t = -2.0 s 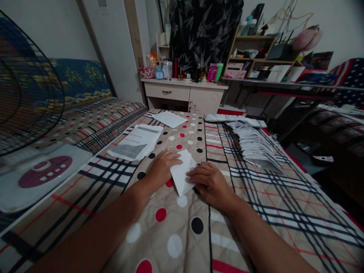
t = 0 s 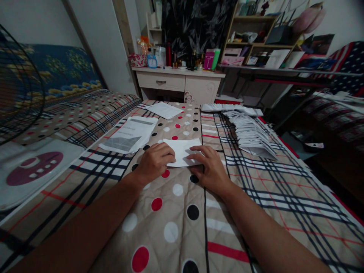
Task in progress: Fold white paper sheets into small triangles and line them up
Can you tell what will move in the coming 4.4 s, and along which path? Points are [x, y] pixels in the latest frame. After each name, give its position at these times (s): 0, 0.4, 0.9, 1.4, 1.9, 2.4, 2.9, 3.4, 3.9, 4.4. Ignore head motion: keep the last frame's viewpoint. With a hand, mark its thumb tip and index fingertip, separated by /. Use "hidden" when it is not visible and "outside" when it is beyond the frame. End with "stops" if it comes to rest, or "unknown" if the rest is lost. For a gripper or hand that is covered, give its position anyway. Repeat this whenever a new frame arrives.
folded white paper sheet: [182, 152] [186, 152] [186, 152] [185, 152] [184, 151] [186, 145] [186, 144] [185, 143] [183, 146] [187, 156]
left hand: [169, 157]/[175, 163] [177, 161]/[177, 162] [176, 156]/[174, 151] [175, 157]/[178, 155] [179, 154]/[174, 138] [165, 139]/[169, 136] [171, 152]/[171, 135] [169, 147]/[172, 137] [177, 148]/[176, 149] [176, 150]/[172, 149]
right hand: [194, 167]/[187, 159] [188, 169]/[187, 165] [192, 162]/[192, 165] [195, 163]/[194, 165] [193, 162]/[193, 161] [199, 156]/[198, 156] [201, 155]/[200, 154] [198, 156]/[198, 156] [198, 158]/[195, 158] [197, 154]/[198, 152]

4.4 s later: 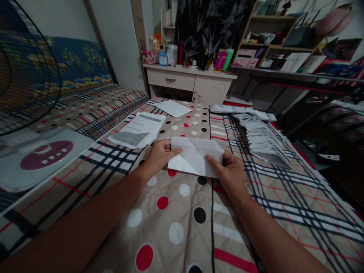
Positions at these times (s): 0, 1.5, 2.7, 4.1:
folded white paper sheet: [196, 156] [200, 160] [201, 173] [205, 173]
left hand: [185, 150]/[181, 148] [188, 154]/[185, 141] [197, 144]/[196, 148] [177, 146]/[178, 146]
right hand: [206, 155]/[207, 153] [217, 152]/[218, 152] [208, 145]/[206, 148] [213, 149]/[222, 153]

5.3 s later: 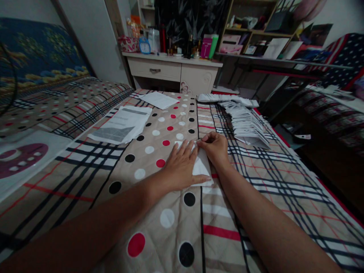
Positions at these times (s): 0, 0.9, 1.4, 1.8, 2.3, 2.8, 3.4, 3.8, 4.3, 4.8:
folded white paper sheet: [195, 163] [192, 162] [191, 163] [189, 163] [189, 162] [192, 149] [185, 156] [186, 150] [186, 158] [187, 156]
right hand: [199, 142]/[203, 142] [163, 150]/[180, 136] [192, 167]/[194, 150] [200, 172]/[199, 152] [199, 187]/[193, 165] [214, 144]/[207, 148] [210, 149]/[205, 155] [208, 150]/[206, 151] [204, 150]/[208, 151] [210, 148]/[212, 150]

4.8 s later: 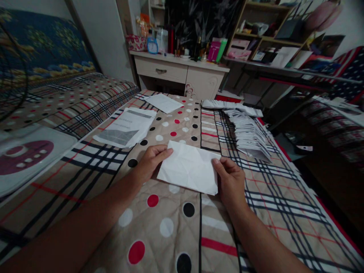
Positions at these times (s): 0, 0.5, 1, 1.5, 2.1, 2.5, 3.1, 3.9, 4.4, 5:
folded white paper sheet: [189, 167] [190, 162] [190, 170] [192, 168] [192, 161] [192, 154] [181, 179] [191, 161] [191, 157] [191, 157]
left hand: [175, 152]/[174, 156] [178, 158]/[177, 155] [181, 168]/[180, 160] [180, 163]/[176, 161] [169, 155]/[179, 158] [179, 168]/[189, 159] [178, 156]/[179, 147] [176, 168]/[190, 166] [185, 175]/[182, 177] [182, 177]/[180, 176]
right hand: [212, 160]/[214, 162] [209, 162]/[212, 161] [204, 164]/[206, 162] [206, 169]/[209, 172] [210, 173]/[199, 171] [208, 168]/[204, 166] [204, 170]/[208, 151] [207, 173]/[195, 168] [198, 171]/[195, 173] [198, 172]/[197, 173]

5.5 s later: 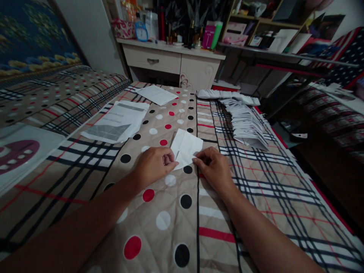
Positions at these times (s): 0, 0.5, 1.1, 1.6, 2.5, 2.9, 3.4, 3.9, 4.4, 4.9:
folded white paper sheet: [185, 149] [186, 149] [185, 144] [182, 144] [182, 143] [178, 144] [182, 147] [177, 147] stops
left hand: [176, 164]/[171, 163] [181, 164]/[186, 162] [171, 157]/[177, 159] [179, 162]/[189, 157] [171, 155]/[173, 146] [168, 153]/[178, 152] [173, 163]/[178, 163] [174, 159]/[176, 160] [176, 159]/[185, 157] [176, 159]/[184, 158]
right hand: [195, 159]/[196, 158] [195, 159]/[192, 160] [209, 153]/[201, 144] [203, 154]/[197, 141] [201, 157]/[198, 140] [204, 158]/[194, 144] [193, 159]/[188, 157] [188, 149]/[192, 149] stops

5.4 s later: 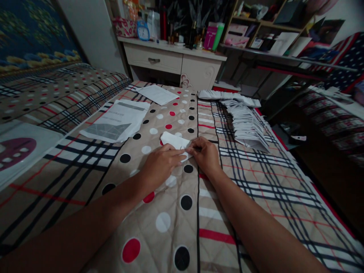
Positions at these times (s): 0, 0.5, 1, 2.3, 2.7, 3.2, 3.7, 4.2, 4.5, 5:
left hand: [179, 162]/[188, 158] [176, 161]/[180, 163] [179, 160]/[185, 154] [182, 153]/[182, 132] [182, 150]/[183, 132] [180, 148]/[183, 135] [181, 149]/[183, 136] [182, 149]/[179, 142] [182, 150]/[182, 144] [180, 147]/[180, 146]
right hand: [188, 148]/[190, 150] [165, 189]/[176, 152] [178, 183]/[190, 153] [184, 151]/[191, 138] [188, 150]/[192, 136] [186, 149]/[190, 138] [186, 150]/[190, 138] [191, 148]/[190, 143] [188, 146]/[189, 137] [188, 149]/[188, 148]

